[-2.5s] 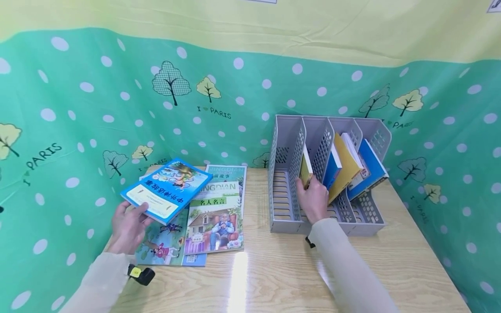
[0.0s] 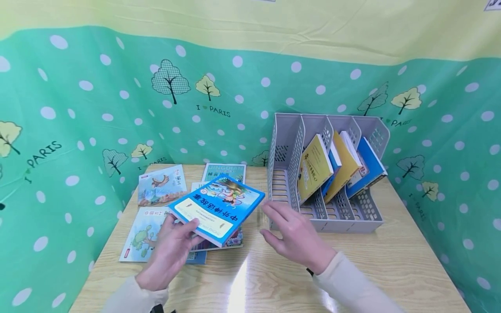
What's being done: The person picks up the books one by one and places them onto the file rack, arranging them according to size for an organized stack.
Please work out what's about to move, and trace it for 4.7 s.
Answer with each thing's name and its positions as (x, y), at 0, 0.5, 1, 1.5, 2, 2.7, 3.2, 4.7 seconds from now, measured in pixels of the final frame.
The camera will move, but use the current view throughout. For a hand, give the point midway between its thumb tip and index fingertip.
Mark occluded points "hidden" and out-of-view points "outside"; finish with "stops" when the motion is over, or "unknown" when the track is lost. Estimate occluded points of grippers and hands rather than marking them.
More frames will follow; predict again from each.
bright blue mythology book: (217, 208) (225, 212) (231, 214) (235, 216) (236, 217) (247, 215) (265, 206) (347, 184)
left hand: (188, 214) (198, 217) (205, 218) (209, 219) (213, 215) (199, 206) (187, 205) (190, 239)
right hand: (258, 220) (242, 227) (236, 232) (240, 229) (245, 228) (253, 228) (278, 215) (354, 200)

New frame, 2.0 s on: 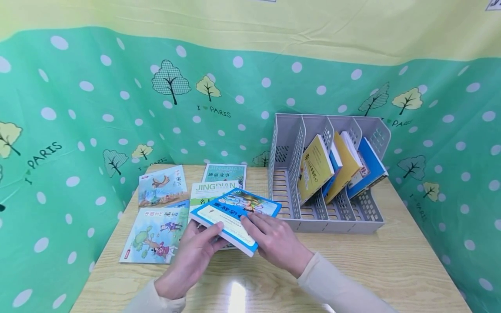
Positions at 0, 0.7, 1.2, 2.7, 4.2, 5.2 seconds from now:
bright blue mythology book: (236, 218) (247, 216) (266, 207) (348, 185) (365, 186) (352, 183)
green and white JINGDIAN book: (207, 195) (207, 195) (207, 195) (207, 195) (215, 215) (215, 215)
left hand: (213, 215) (199, 206) (187, 205) (191, 239) stops
right hand: (246, 228) (254, 229) (279, 216) (355, 201) (376, 192) (361, 186)

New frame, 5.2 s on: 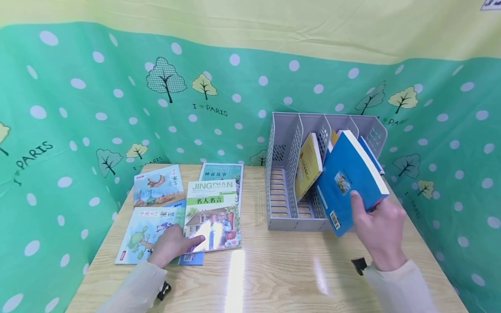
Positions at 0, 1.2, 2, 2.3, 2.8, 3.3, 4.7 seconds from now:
bright blue mythology book: (350, 183) (319, 164) (313, 159) (311, 159) (310, 160) (307, 161) (308, 167)
right hand: (359, 185) (320, 173) (312, 175) (310, 171) (308, 168) (305, 170) (308, 192)

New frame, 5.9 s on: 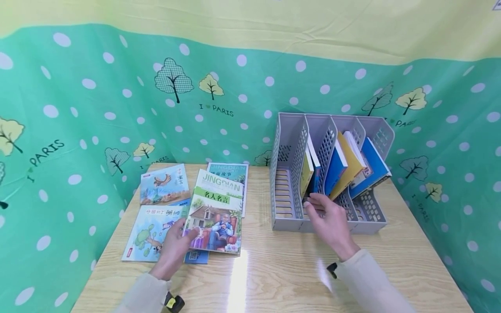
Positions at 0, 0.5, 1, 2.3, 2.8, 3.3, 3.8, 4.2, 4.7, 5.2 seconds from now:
green and white JINGDIAN book: (216, 212) (216, 210) (224, 210) (241, 206) (249, 203) (253, 203) (252, 203) (252, 202) (254, 203) (268, 196)
left hand: (191, 224) (194, 223) (201, 224) (220, 228) (222, 229) (224, 233) (225, 235) (228, 237) (233, 241) (237, 244)
right hand: (306, 200) (296, 200) (288, 198) (260, 199) (257, 195) (257, 192) (261, 192) (262, 193) (265, 195) (276, 195)

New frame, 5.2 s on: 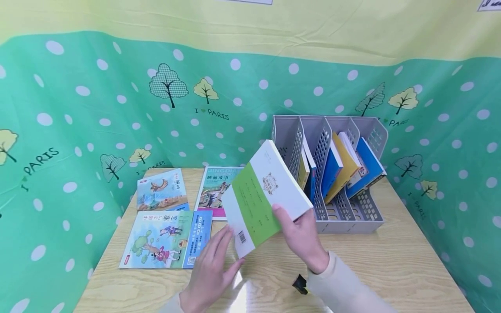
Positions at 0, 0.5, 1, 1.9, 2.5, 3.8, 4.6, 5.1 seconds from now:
green and white JINGDIAN book: (264, 198) (281, 194) (299, 186) (307, 168) (294, 162) (279, 153) (276, 155) (276, 157)
left hand: (234, 247) (211, 246) (173, 243) (138, 249) stops
right hand: (272, 197) (290, 195) (308, 189) (312, 175) (298, 159) (275, 154) (272, 156) (271, 159)

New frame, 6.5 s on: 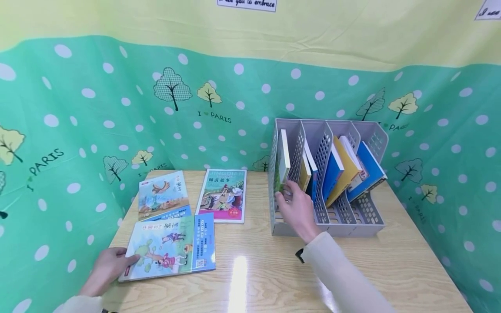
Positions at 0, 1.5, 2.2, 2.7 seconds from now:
green and white JINGDIAN book: (282, 163) (291, 167) stops
pale blue picture book with green tree cover: (170, 247) (189, 239) (205, 231) (218, 232)
left hand: (127, 256) (159, 237) (189, 221) (201, 221)
right hand: (279, 187) (264, 216) (253, 224) (237, 237)

